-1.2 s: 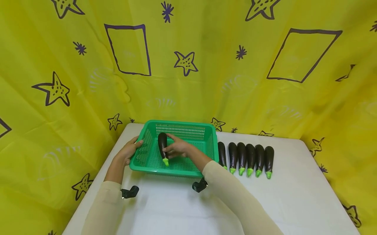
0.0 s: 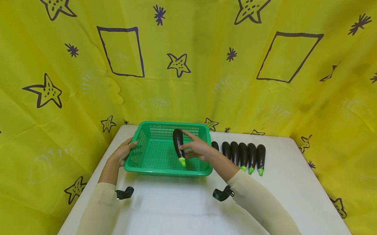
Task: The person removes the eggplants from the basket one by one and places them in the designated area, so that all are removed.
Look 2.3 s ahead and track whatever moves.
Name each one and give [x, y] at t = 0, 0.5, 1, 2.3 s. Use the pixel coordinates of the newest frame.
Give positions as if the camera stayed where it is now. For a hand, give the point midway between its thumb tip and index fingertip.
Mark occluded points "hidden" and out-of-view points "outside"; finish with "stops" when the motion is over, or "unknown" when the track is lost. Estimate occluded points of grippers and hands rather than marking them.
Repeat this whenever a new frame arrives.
dark purple eggplant with green stem: [179, 146] [196, 147] [219, 153] [269, 159]
right hand: [184, 139] [202, 140] [227, 147] [278, 156]

